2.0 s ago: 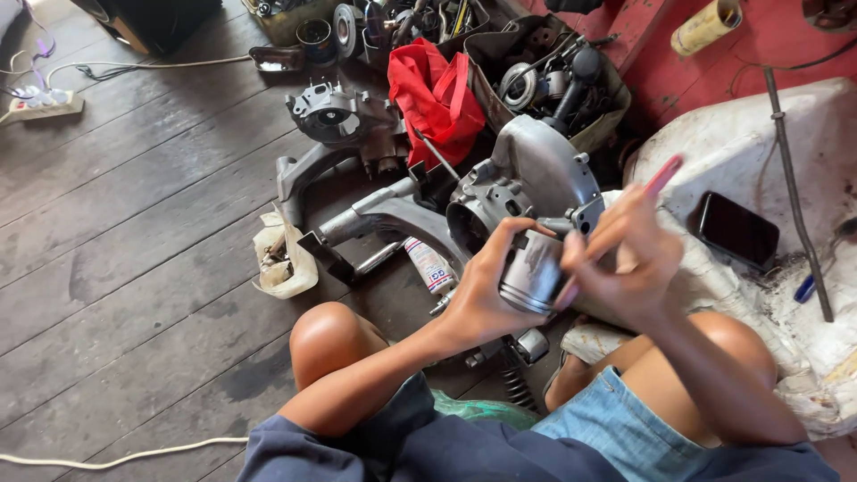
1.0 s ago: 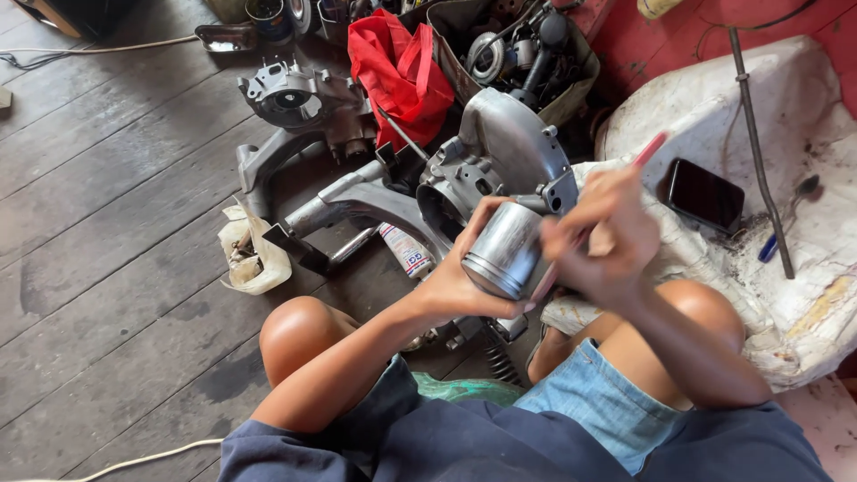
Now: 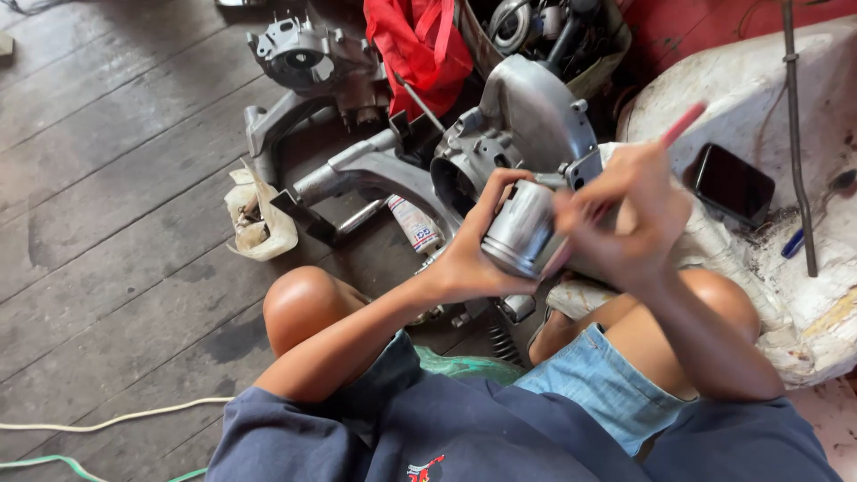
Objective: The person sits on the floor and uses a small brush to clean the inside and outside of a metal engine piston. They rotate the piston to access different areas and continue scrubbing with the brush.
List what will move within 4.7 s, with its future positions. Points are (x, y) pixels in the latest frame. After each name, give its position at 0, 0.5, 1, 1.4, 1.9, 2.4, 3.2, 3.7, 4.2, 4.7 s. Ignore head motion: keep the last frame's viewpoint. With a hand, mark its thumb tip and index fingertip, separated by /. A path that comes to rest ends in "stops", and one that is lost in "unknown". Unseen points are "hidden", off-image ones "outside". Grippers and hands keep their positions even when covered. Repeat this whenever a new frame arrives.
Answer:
silver metal engine piston: (524, 230) (520, 239) (518, 244) (528, 230) (535, 228) (533, 225) (523, 226) (543, 222) (548, 222) (534, 220)
small pink-handled brush: (620, 195) (608, 207) (616, 191) (631, 162) (591, 227) (637, 168) (608, 209) (629, 200) (649, 188) (615, 206)
left hand: (547, 280)/(536, 187) (538, 285)/(537, 190) (525, 293)/(521, 203) (535, 279)/(527, 187) (538, 234)/(553, 185) (534, 237)/(539, 182) (537, 244)/(538, 185) (550, 262)/(555, 176) (575, 242)/(562, 180) (550, 248)/(549, 181)
right hand: (551, 196)/(576, 205) (549, 207)/(569, 218) (564, 180)/(584, 197) (586, 143)/(601, 161) (523, 226)/(544, 238) (583, 149)/(601, 167) (545, 196)/(560, 218) (567, 196)/(586, 212) (586, 176)/(596, 197) (546, 205)/(565, 220)

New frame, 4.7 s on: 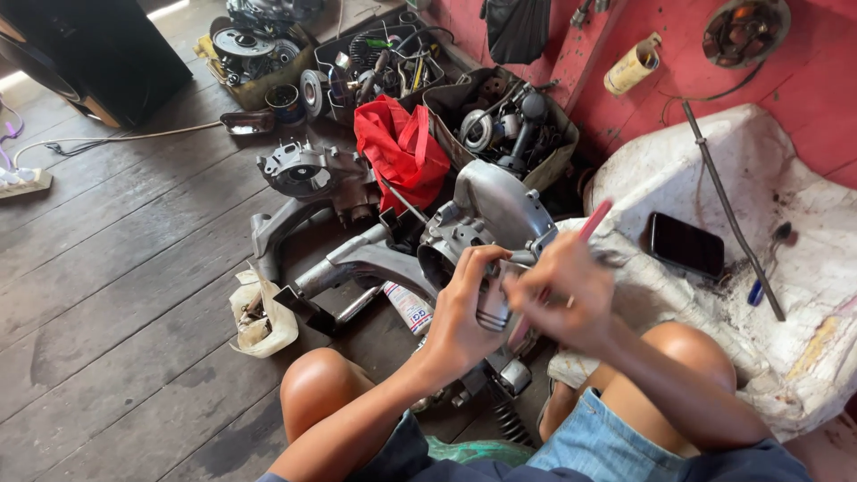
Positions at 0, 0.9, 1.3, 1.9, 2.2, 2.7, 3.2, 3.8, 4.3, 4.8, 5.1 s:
small pink-handled brush: (558, 277) (572, 277) (546, 296) (562, 261) (569, 255) (540, 283) (573, 237) (557, 250) (547, 261) (548, 251) (536, 269)
left hand: (516, 318)/(505, 261) (534, 313)/(518, 261) (528, 325)/(515, 271) (519, 298)/(510, 268) (515, 297)/(505, 268) (506, 310)/(512, 268) (505, 310)/(511, 269) (504, 309)/(513, 272) stops
right hand: (504, 281)/(521, 292) (523, 271)/(532, 288) (496, 293)/(512, 307) (511, 258)/(524, 268) (525, 238)/(537, 254) (484, 285)/(499, 296) (534, 216)/(547, 229) (515, 239)/(522, 246) (504, 251)/(511, 257) (512, 237)/(518, 243) (486, 270)/(496, 275)

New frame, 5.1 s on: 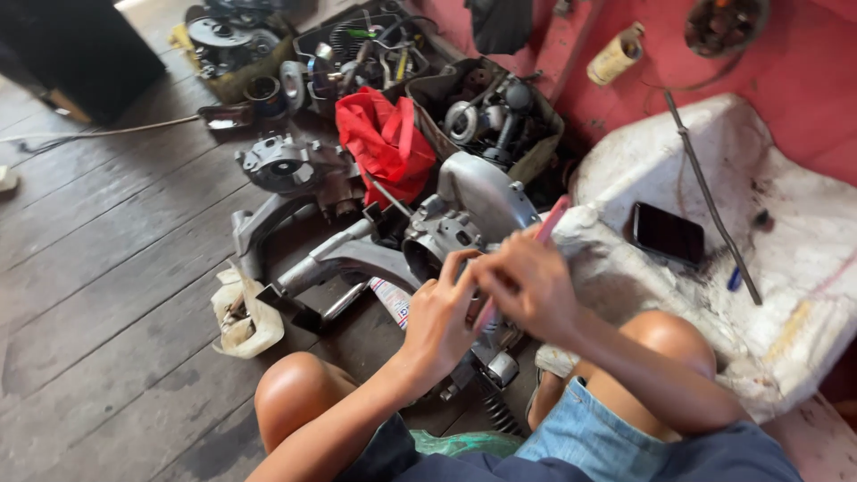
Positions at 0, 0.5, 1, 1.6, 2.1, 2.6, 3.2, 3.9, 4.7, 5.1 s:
small pink-handled brush: (518, 266) (561, 228) (509, 275) (520, 261) (536, 240) (513, 265) (538, 232) (522, 246) (512, 271) (519, 256)
left hand: (486, 301)/(483, 271) (483, 309)/(492, 267) (483, 305)/(481, 264) (478, 312)/(482, 263) (477, 311)/(480, 266) (476, 320)/(481, 277) (477, 314)/(482, 268) stops
right hand: (467, 269)/(478, 273) (518, 210)/(529, 223) (469, 270)/(472, 274) (477, 253)/(485, 261) (498, 225)/(505, 238) (466, 258)/(478, 266) (496, 216)/(509, 228) (479, 237)/(491, 247) (459, 272)/(471, 279) (477, 251)/(486, 258)

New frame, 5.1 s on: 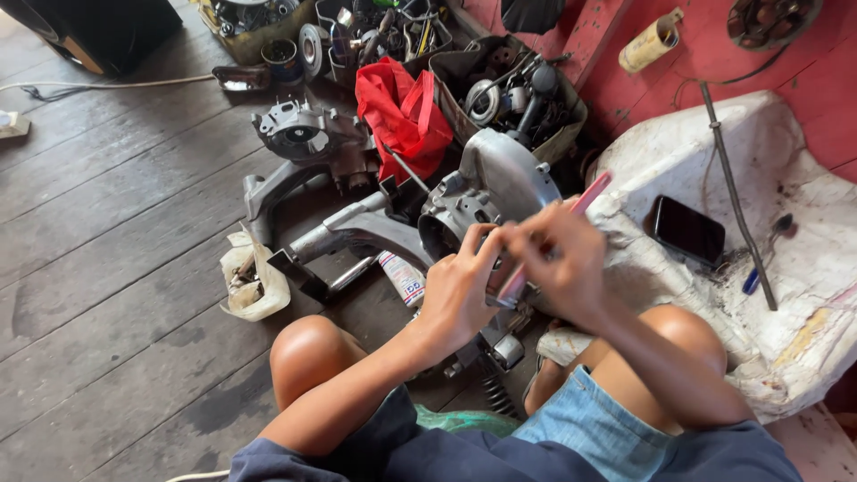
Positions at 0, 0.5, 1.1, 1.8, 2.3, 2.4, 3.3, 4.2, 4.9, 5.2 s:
small pink-handled brush: (550, 238) (554, 235) (582, 213) (586, 215) (555, 249) (560, 246) (582, 212) (546, 245) (545, 248) (533, 264)
right hand: (507, 230)/(516, 238) (515, 219)/(522, 231) (540, 192)/(553, 206) (544, 193)/(556, 209) (496, 248)/(508, 256) (499, 245)/(511, 255) (543, 191)/(557, 203) (505, 241)/(517, 251) (506, 241)/(510, 253) (476, 269)/(491, 277)

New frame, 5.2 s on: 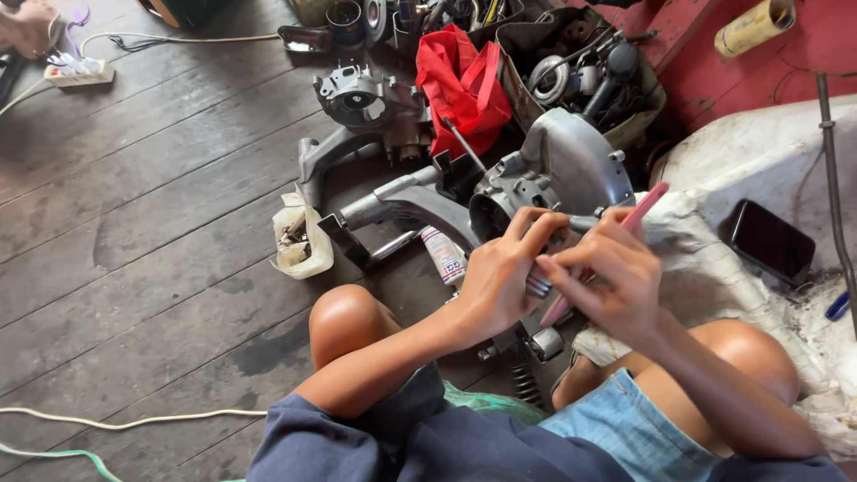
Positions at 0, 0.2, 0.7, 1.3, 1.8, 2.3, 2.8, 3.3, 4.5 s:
small pink-handled brush: (601, 257) (660, 206) (598, 256) (622, 242) (631, 229) (613, 245) (661, 216) (606, 259) (749, 158)
left hand: (542, 287)/(568, 226) (564, 295)/(568, 225) (560, 289)/(557, 224) (584, 282)/(563, 233) (546, 296)/(558, 227) (576, 284)/(557, 229) (560, 278)/(566, 232) (568, 292)/(574, 241) (563, 324)/(569, 232)
right hand: (537, 256)/(552, 267) (621, 179)/(635, 196) (546, 247)/(556, 261) (582, 227)/(590, 237) (583, 208)/(601, 222) (561, 227)/(575, 247) (609, 195)/(629, 211) (552, 252)/(562, 265) (743, 101)/(748, 128)

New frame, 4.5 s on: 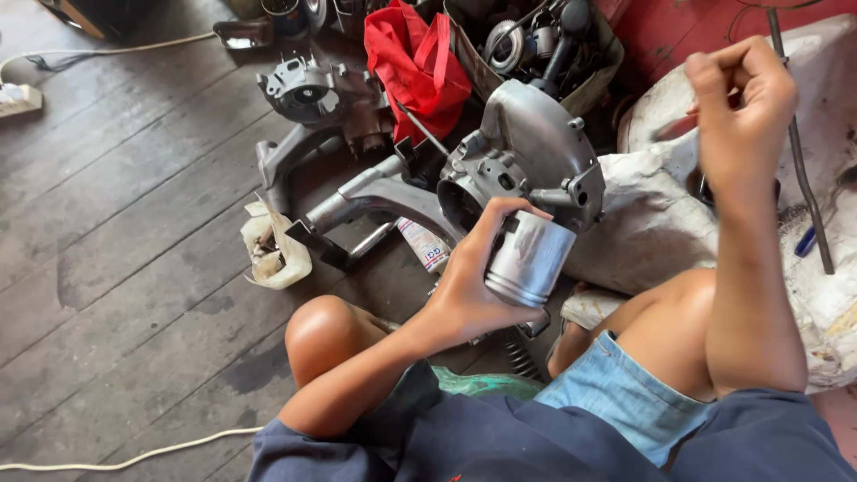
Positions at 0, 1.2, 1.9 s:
silver metal engine piston: (529, 260) (502, 232) (509, 245)
small pink-handled brush: (710, 112) (639, 246) (623, 305)
left hand: (539, 312)/(534, 217) (456, 288)/(522, 171) (465, 318)/(514, 171)
right hand: (698, 54)/(705, 82) (633, 232)/(621, 230) (629, 315)/(639, 308)

